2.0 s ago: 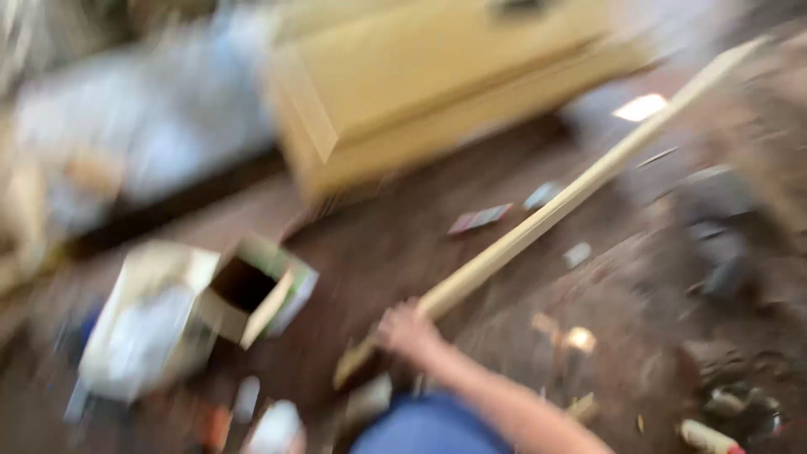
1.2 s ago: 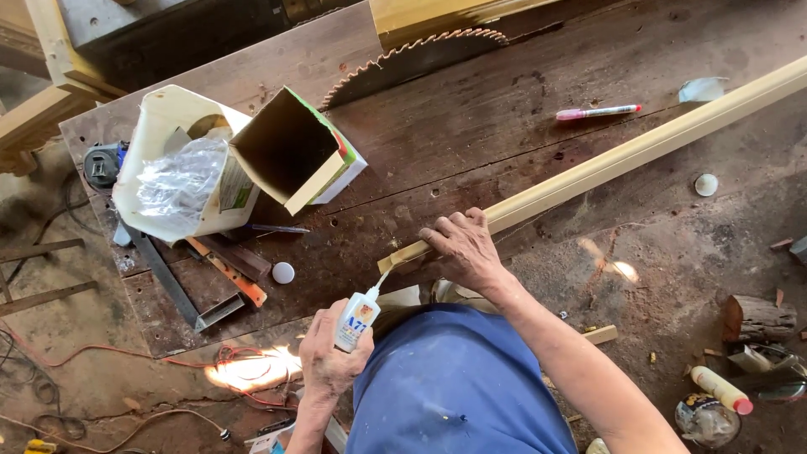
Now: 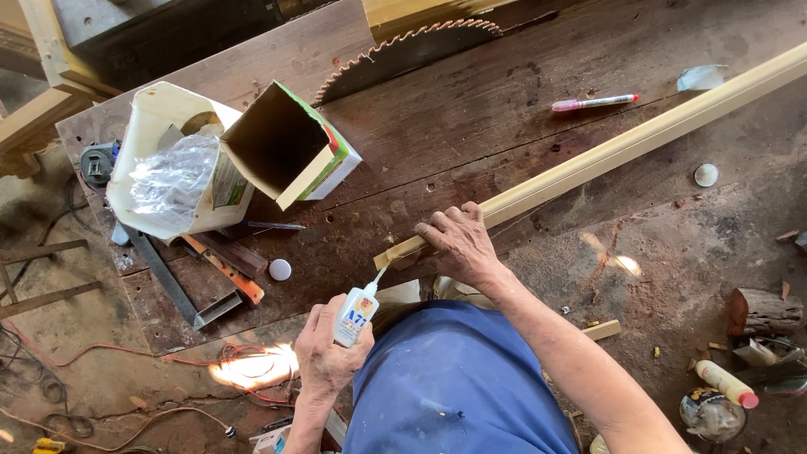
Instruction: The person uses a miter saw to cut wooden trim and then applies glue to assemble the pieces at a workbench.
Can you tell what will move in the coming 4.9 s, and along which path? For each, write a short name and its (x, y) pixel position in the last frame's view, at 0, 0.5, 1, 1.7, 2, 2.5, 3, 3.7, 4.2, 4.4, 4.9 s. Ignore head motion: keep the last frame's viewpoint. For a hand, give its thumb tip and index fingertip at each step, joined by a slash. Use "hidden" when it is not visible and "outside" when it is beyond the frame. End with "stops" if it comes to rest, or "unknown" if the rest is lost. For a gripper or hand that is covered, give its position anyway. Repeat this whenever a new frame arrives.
long wooden trim strip: (608, 155) (607, 155) (605, 156) (591, 159) (560, 176) (562, 169) (576, 168) (597, 159) stops
small white glue bottle: (356, 315) (356, 313) (352, 314) (310, 259) (344, 227) stops
chisel with dark wooden handle: (230, 250) (230, 250) (230, 250) (230, 250) (230, 250) (217, 245) (195, 323) (363, 311) (386, 316) (388, 317) (393, 318)
left hand: (364, 324)/(342, 296) (367, 322)/(343, 292) (362, 322)/(344, 293) (337, 265)/(309, 241) (361, 232)/(328, 210) (234, 241)/(193, 241) (233, 307)/(235, 290) (387, 286)/(372, 273) (392, 286)/(387, 277) (391, 285)/(389, 276) (396, 285)/(396, 277)
right hand: (430, 247)/(420, 230) (427, 246)/(420, 230) (409, 258)/(420, 229) (426, 264)/(417, 230) (434, 265)/(415, 232) (431, 265)/(416, 231) stops

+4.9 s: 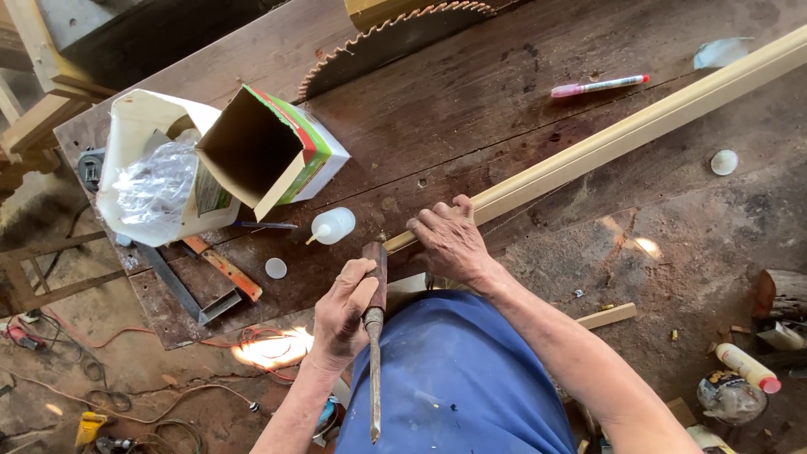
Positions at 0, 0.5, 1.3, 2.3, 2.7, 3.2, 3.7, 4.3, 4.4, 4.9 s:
chisel with dark wooden handle: (373, 324) (365, 322) (349, 318) (355, 313) (355, 311) (353, 311) (352, 310) (325, 322) (335, 322) (342, 309)
left hand: (379, 288)/(377, 282) (378, 288)/(369, 280) (373, 289)/(361, 277) (378, 282)/(366, 272) (377, 281)/(366, 270) (376, 281)/(364, 271) (376, 282)/(362, 271) (353, 291)/(338, 281) (362, 293)/(348, 283) (374, 281)/(356, 267)

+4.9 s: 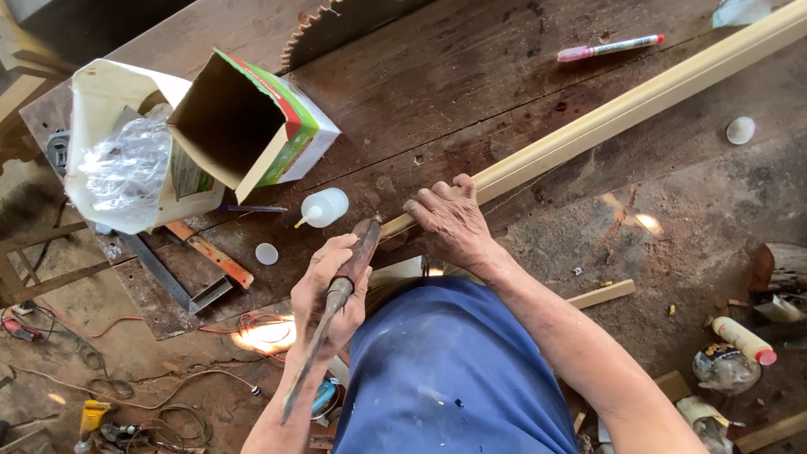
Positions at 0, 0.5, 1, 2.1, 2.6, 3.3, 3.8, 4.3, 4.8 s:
long wooden trim strip: (603, 122) (600, 120) (595, 123) (566, 155) (592, 148) (608, 150) (566, 162) (552, 152) (554, 153)
chisel with dark wooden handle: (337, 298) (353, 283) (218, 322) (204, 244) (218, 247) stops
small pale blue scrap: (103, 228) (103, 228) (103, 228) (103, 228) (103, 228) (103, 228) (95, 228) (49, 231) hidden
left hand: (370, 267)/(350, 252) (380, 262)/(364, 246) (297, 307)/(285, 302) (204, 253)/(182, 254) (329, 276)/(334, 276) (290, 269)/(277, 264) (112, 249)/(106, 236) (34, 240)/(39, 243) (63, 193)/(50, 159)
right hand: (419, 238)/(412, 209) (419, 237)/(411, 209) (408, 238)/(409, 208) (420, 255)/(415, 247) (420, 253)/(415, 238) (427, 254)/(419, 240) (438, 256)/(421, 231) (446, 257)/(439, 226) (459, 264)/(446, 230)

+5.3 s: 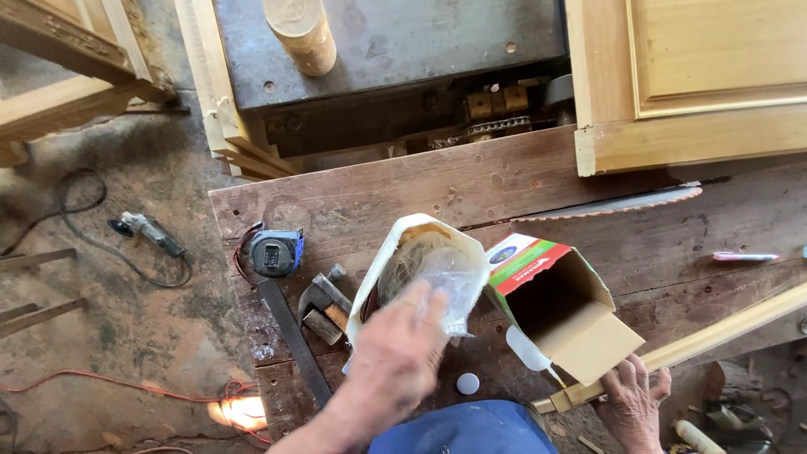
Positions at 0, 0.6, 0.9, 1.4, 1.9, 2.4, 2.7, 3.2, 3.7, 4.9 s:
long wooden trim strip: (719, 332) (743, 337) (741, 339) (728, 341) (775, 346) (741, 343) (740, 345) (728, 336) (720, 336) (721, 335)
crumpled clear plastic bag: (448, 293) (454, 329) stops
round tan sandpaper piece: (410, 261) (412, 255) (413, 252) (480, 335) outside outside (584, 394) (582, 411) (592, 394) hidden
left hand: (445, 330)/(442, 291) (395, 232)/(396, 234) (435, 260)/(422, 264) (470, 396)/(455, 384) outside outside/(542, 445) (600, 398)/(593, 386) (605, 413)/(591, 401) (611, 402)/(598, 393) (609, 397)/(604, 391)
right hand: (599, 400)/(599, 370) (593, 397)/(595, 370) (598, 393)/(596, 373) (599, 390)/(599, 372) (594, 397)/(603, 379) (598, 384)/(606, 375) (603, 377)/(608, 375) stops

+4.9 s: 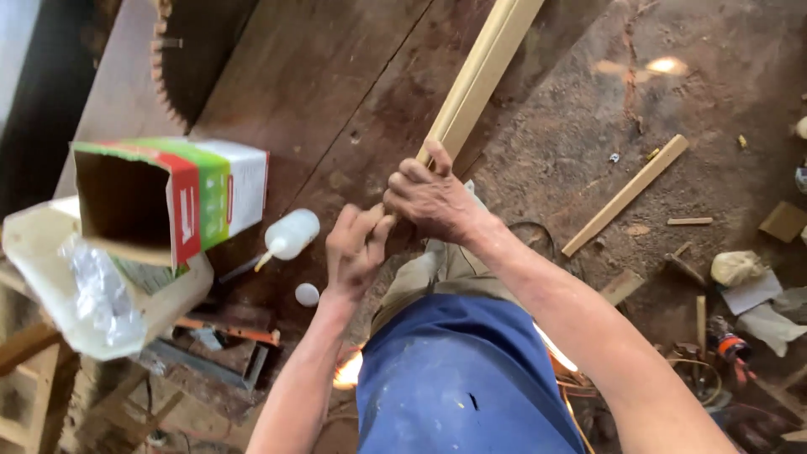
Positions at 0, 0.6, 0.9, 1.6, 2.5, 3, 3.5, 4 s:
long wooden trim strip: (498, 44) (496, 54) (491, 58) (492, 58) (494, 66) (495, 58) (493, 61) (491, 65)
round tan sandpaper piece: hidden (350, 255) (359, 253) (371, 233) (359, 254) (366, 227) (360, 253) (369, 233)
left hand: (386, 226)/(381, 223) (368, 247)/(358, 239) (382, 241)/(369, 240) (387, 232)/(375, 229) (376, 237)/(371, 240) (380, 221)/(375, 228) (362, 227)/(358, 232) (386, 226)/(369, 234)

